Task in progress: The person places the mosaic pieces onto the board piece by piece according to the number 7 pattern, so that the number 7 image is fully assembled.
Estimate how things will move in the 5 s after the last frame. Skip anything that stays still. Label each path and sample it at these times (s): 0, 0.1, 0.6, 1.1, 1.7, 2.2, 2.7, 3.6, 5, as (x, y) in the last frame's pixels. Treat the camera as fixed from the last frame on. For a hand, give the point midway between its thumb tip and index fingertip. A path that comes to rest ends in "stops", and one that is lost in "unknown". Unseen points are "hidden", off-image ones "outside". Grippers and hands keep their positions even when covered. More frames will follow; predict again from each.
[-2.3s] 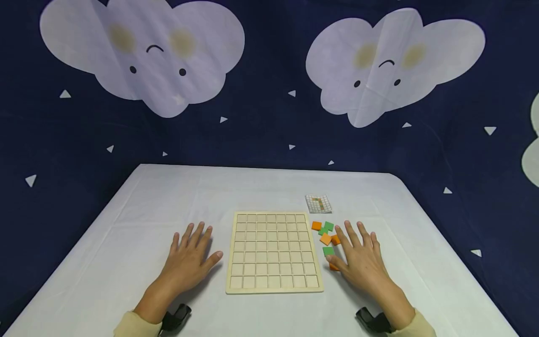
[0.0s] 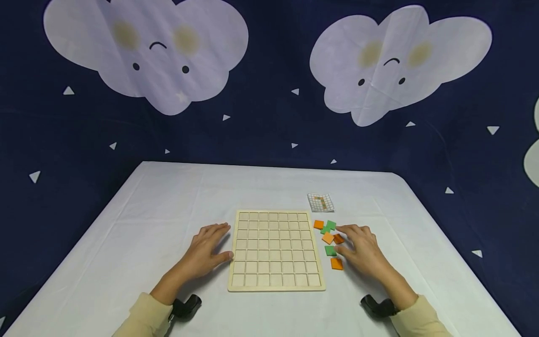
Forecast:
orange square mosaic tile: (339, 239) (339, 239) (339, 239) (339, 239) (339, 239) (339, 243) (341, 244) (329, 237) (298, 238)
right hand: (337, 239) (337, 239) (338, 239) (337, 239) (339, 241) (340, 243) (342, 244) (331, 238) (299, 238)

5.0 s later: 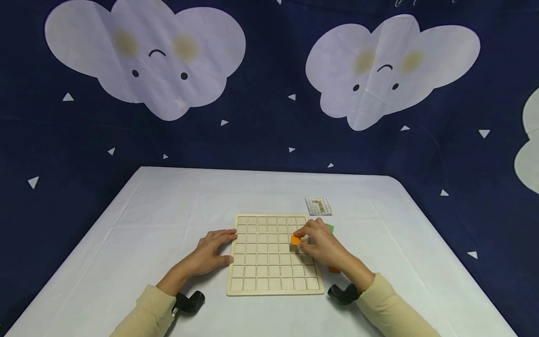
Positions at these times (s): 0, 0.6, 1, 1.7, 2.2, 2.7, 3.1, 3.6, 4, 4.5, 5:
orange square mosaic tile: (296, 241) (283, 241) (277, 238) (270, 233) (267, 230) (265, 229) stops
right hand: (297, 241) (283, 242) (276, 238) (270, 233) (268, 230) (266, 229) stops

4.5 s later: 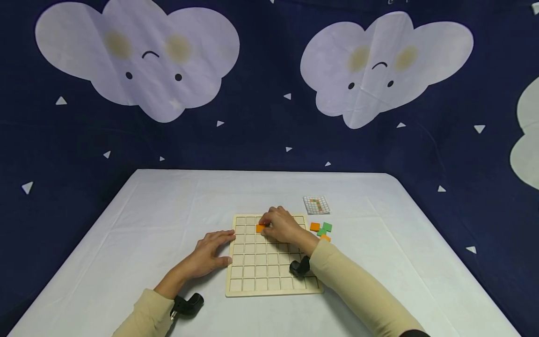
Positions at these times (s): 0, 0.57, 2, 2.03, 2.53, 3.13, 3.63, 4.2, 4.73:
right hand: (261, 230) (262, 227) (294, 227) (295, 228) (308, 237) (316, 248) (320, 252) (324, 254) (329, 255)

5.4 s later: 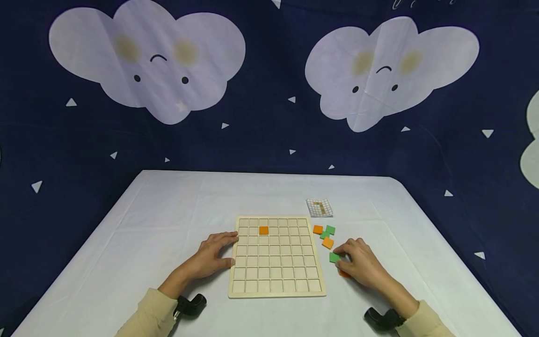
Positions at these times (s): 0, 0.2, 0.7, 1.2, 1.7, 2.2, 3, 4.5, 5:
green square mosaic tile: (334, 257) (334, 257) (328, 253) (316, 245) (305, 238) (295, 233) (284, 230) (275, 230) (274, 230)
right hand: (336, 259) (337, 259) (331, 255) (318, 247) (306, 240) (297, 234) (285, 231) (276, 230) (274, 232)

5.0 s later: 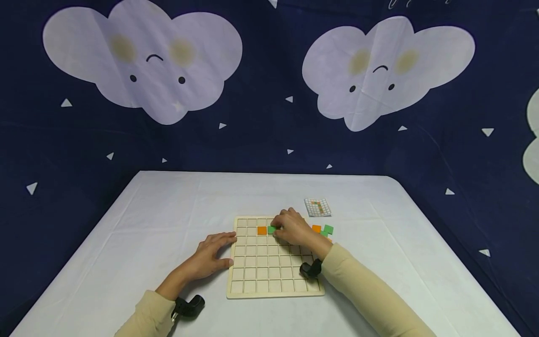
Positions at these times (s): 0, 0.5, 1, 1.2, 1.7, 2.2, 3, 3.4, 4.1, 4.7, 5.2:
right hand: (272, 232) (272, 232) (274, 229) (278, 227) (286, 226) (298, 228) (315, 235) (320, 239) (326, 241) stops

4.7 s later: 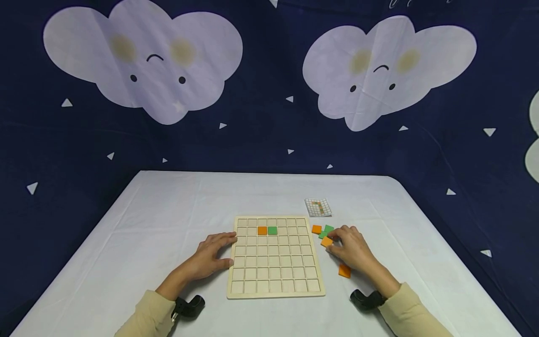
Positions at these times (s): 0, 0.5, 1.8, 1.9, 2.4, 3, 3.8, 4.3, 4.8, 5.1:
light orange square mosaic tile: (327, 242) (327, 242) (324, 240) (324, 240) (317, 238) (308, 235) (296, 232) (291, 231) (287, 230) (286, 229)
right hand: (329, 243) (329, 244) (326, 241) (325, 241) (319, 240) (310, 237) (297, 233) (292, 231) (289, 229) (288, 229)

